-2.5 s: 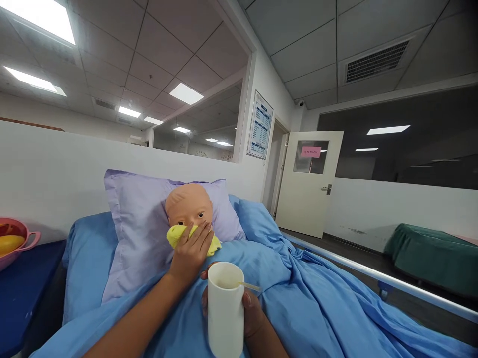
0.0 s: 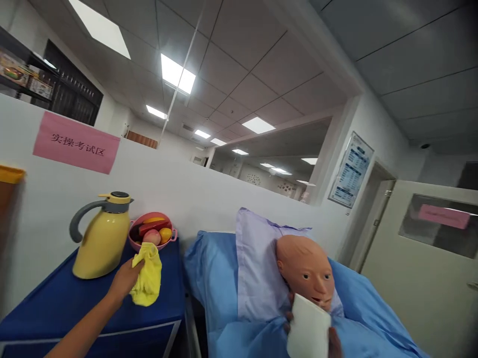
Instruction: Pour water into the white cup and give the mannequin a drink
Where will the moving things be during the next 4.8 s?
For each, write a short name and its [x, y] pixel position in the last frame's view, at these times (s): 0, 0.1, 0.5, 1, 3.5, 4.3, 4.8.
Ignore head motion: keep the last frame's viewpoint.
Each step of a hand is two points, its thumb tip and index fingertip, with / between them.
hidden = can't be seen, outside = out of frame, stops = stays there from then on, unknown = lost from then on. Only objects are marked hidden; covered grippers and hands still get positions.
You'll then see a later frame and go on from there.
yellow cloth: [147, 274] [136, 279] stops
white cup with straw: hidden [280, 316] [171, 272] [166, 268] stops
blue cabinet drawer: [112, 343] [112, 343] [112, 343] [112, 343] [112, 343] outside outside
left hand: [144, 262]/[146, 265] [133, 267]/[135, 272] [126, 275]/[127, 267] [125, 277]/[132, 261] outside outside outside

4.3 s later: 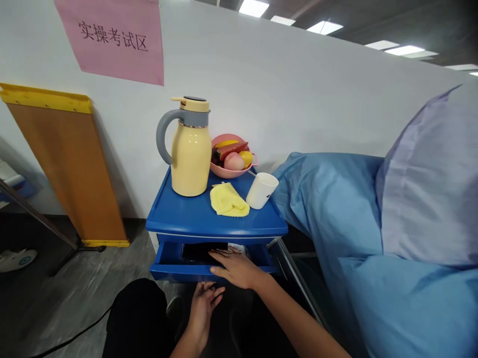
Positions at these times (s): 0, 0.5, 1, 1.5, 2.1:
right hand: [213, 268]/[208, 252] [217, 280]/[216, 252] [211, 283]/[210, 246] [212, 254]/[211, 242] [227, 273]/[225, 252]

